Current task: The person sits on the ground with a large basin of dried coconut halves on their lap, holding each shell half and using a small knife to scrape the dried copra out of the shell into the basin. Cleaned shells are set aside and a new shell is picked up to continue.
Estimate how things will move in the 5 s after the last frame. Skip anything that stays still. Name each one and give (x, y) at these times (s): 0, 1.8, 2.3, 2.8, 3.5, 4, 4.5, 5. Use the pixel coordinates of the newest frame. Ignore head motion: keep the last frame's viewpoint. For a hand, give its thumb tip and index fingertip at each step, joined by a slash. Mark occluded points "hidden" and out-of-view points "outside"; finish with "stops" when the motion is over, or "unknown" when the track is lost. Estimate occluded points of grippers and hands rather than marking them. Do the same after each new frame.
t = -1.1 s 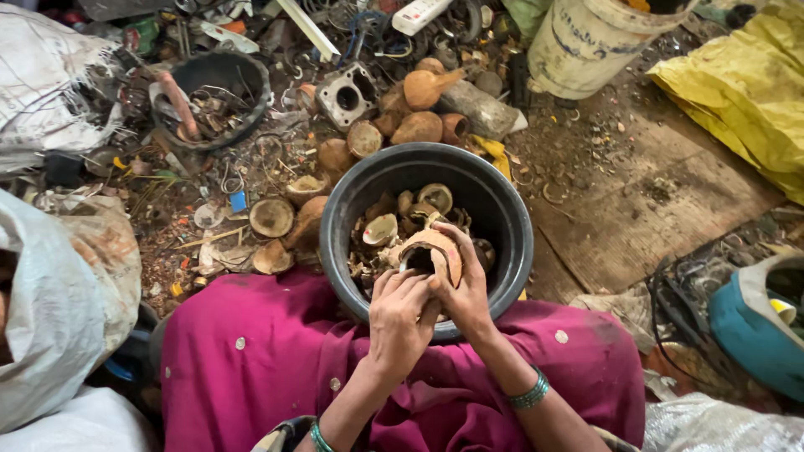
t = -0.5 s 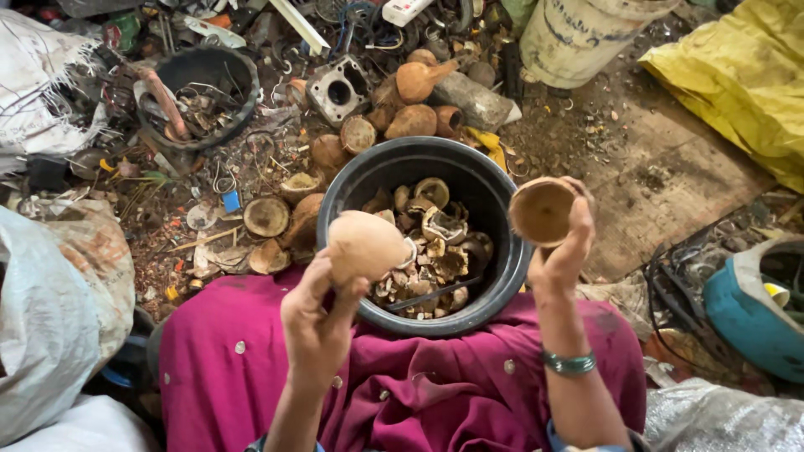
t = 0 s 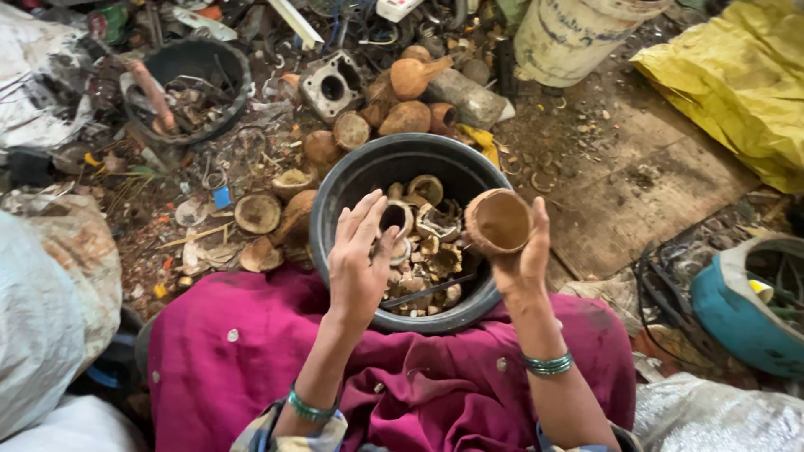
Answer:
round tan copra half: (394, 220) (374, 196) stops
small dark metal knife: (425, 293) (425, 293) (425, 293) (429, 296) (414, 271) (470, 195) (430, 224) (430, 251)
broken coconut shell piece: (261, 255) (261, 255) (261, 255) (266, 253) (271, 249) (255, 250) (315, 240) (406, 285)
right hand: (543, 201)/(505, 194) (450, 239)/(442, 235) (441, 286)/(443, 270) (447, 293)/(445, 278) (431, 267)/(433, 255) (472, 223)/(465, 227) (428, 254)/(421, 247) (419, 269)/(418, 253)

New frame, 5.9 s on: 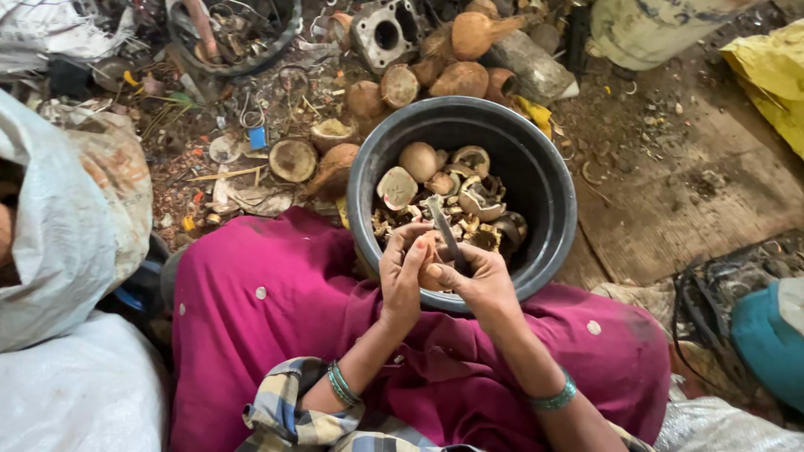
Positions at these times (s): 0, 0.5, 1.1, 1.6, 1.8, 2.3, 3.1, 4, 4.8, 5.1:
small dark metal knife: (447, 236) (457, 261) (425, 271) (415, 282) (411, 286) (416, 278) (430, 273) (432, 275) (428, 264) (430, 268)
broken coconut shell piece: (427, 255) (419, 254) (378, 242) (383, 245) (383, 248) (380, 237) (398, 246) (397, 243) (381, 241) (382, 244)
left hand: (416, 237)/(423, 226) (400, 222)/(417, 217) (359, 208)/(375, 206) (356, 207)/(380, 210) (354, 202)/(381, 213) (335, 199)/(377, 206) (368, 204)/(396, 215) (357, 203)/(394, 212) (341, 195)/(390, 204) (341, 195)/(394, 210)
right hand: (435, 267)/(432, 254) (457, 259)/(449, 246) (442, 278)/(437, 263) (449, 288)/(425, 271) (449, 294)/(425, 274) (448, 288)/(427, 269) (458, 279)/(443, 265) (465, 285)/(445, 269) (444, 278)/(438, 261) (451, 277)/(442, 257)

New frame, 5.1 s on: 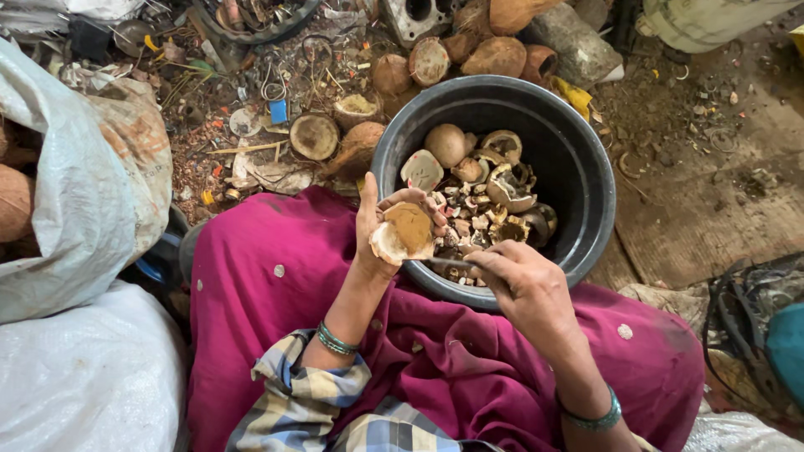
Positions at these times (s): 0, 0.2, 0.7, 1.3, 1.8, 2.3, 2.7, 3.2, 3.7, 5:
small dark metal knife: (456, 262) (457, 267) (460, 256) (514, 217) (515, 220) (517, 217) (520, 220) (521, 214) (514, 218) (515, 221)
broken coconut shell piece: (404, 232) (409, 234) (413, 232) (336, 161) (334, 201) stops
fibrous coconut half with copra: (392, 73) (392, 73) (392, 73) (392, 73) (392, 73) (392, 73) (392, 73) (392, 73) (392, 73) (325, 34)
left hand: (365, 178)/(420, 198) (374, 175)/(429, 200) (381, 175)/(433, 203) (325, 128)/(329, 121) (317, 125)/(320, 122) (350, 118)/(338, 95) (348, 127)/(350, 101) (376, 161)/(390, 122) (387, 159)/(386, 122) (294, 23)/(302, 15)
right hand: (478, 273)/(470, 251) (481, 277)/(468, 256) (483, 272)/(478, 252) (518, 227)/(525, 218) (521, 231)/(533, 223) (522, 232)/(537, 225) (521, 232)/(537, 225) (524, 230)/(542, 224) (524, 236)/(540, 229) (520, 233)/(535, 230)

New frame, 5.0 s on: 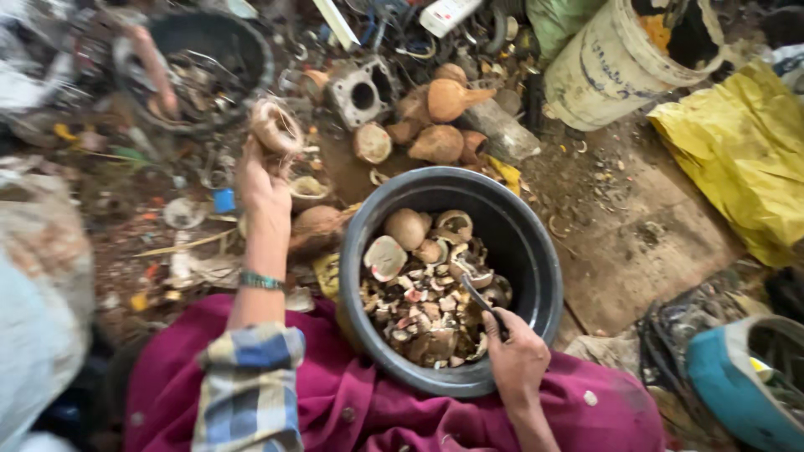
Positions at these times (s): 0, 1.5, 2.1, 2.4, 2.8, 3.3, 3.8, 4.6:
small dark metal knife: (481, 300) hidden hidden hidden (422, 346) (396, 377) (399, 381) (401, 373)
fibrous coconut half with copra: (276, 128) (510, 276) (418, 307) (415, 310) (377, 295) (382, 296) (388, 306) (389, 300)
left hand: (248, 125)/(256, 115) (431, 309)/(440, 259) (354, 290)/(402, 263) (359, 285)/(403, 266) (334, 258)/(365, 260) (337, 253)/(379, 258) (357, 259)/(396, 270) (343, 264)/(388, 265)
right hand: (487, 313)/(499, 307) (529, 301)/(507, 286) (430, 339)/(424, 349) (420, 343)/(413, 347) (432, 375)/(428, 347) (416, 395)/(416, 373) (424, 400)/(411, 374) (427, 396)/(415, 369)

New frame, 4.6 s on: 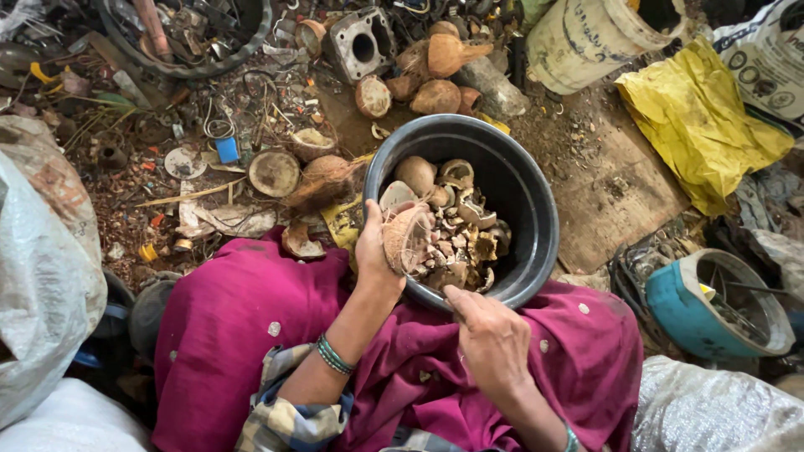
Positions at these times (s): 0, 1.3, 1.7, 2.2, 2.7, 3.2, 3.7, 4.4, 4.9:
small dark metal knife: (437, 293) (432, 288) (447, 268) (471, 237) (494, 257) (485, 265) (514, 243) (483, 269) (479, 267)
fibrous coconut half with copra: (407, 240) (414, 246) (422, 228) (436, 196) (472, 226) (463, 234) (458, 230) (449, 229) (452, 236)
left hand: (368, 203)/(411, 203) (382, 206)/(422, 211) (383, 191)/(427, 193) (397, 168)/(445, 167) (437, 194)/(472, 201) (448, 214)/(453, 205) (439, 204)/(459, 204) (431, 197)/(452, 201) (432, 203)/(457, 205)
right hand: (462, 310)/(451, 287) (455, 303)/(445, 284) (465, 287)/(460, 265) (486, 255)/(481, 237) (520, 270)/(505, 252) (502, 277)/(503, 273) (530, 259)/(524, 253) (498, 282)/(492, 270) (493, 281)/(487, 269)

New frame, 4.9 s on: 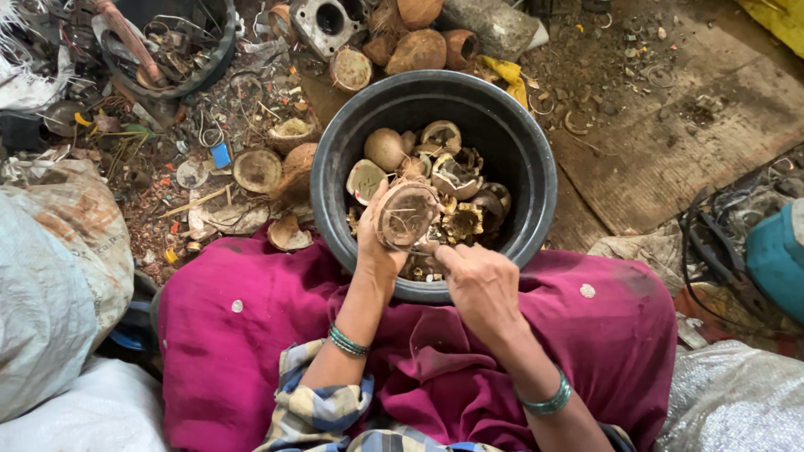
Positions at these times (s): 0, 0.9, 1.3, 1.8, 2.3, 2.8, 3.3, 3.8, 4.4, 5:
small dark metal knife: (425, 249) (423, 243) (434, 232) (408, 243) (410, 244) (412, 240) (415, 237) (422, 239) (438, 239) (416, 252)
fibrous coconut half with copra: (407, 215) (377, 197) (384, 203) (396, 208) (399, 210) (402, 211) (384, 202) (406, 210) (421, 202) (413, 218)
left hand: (380, 181)/(409, 180) (340, 186)/(366, 173) (355, 183)/(371, 169) (361, 183)/(387, 177) (365, 181)/(391, 177) (371, 183)/(397, 179) (352, 183)/(378, 178) (379, 178)/(404, 181) (365, 176)/(408, 166) (396, 197)/(411, 187)
right hand: (444, 264)/(433, 251) (434, 248)/(434, 246) (448, 247)/(451, 250) (422, 257)/(424, 249) (429, 262)/(426, 251) (432, 253)/(429, 249) (425, 249)/(434, 253) (432, 253)/(436, 252) (457, 250)/(455, 247) (443, 267)/(432, 243)

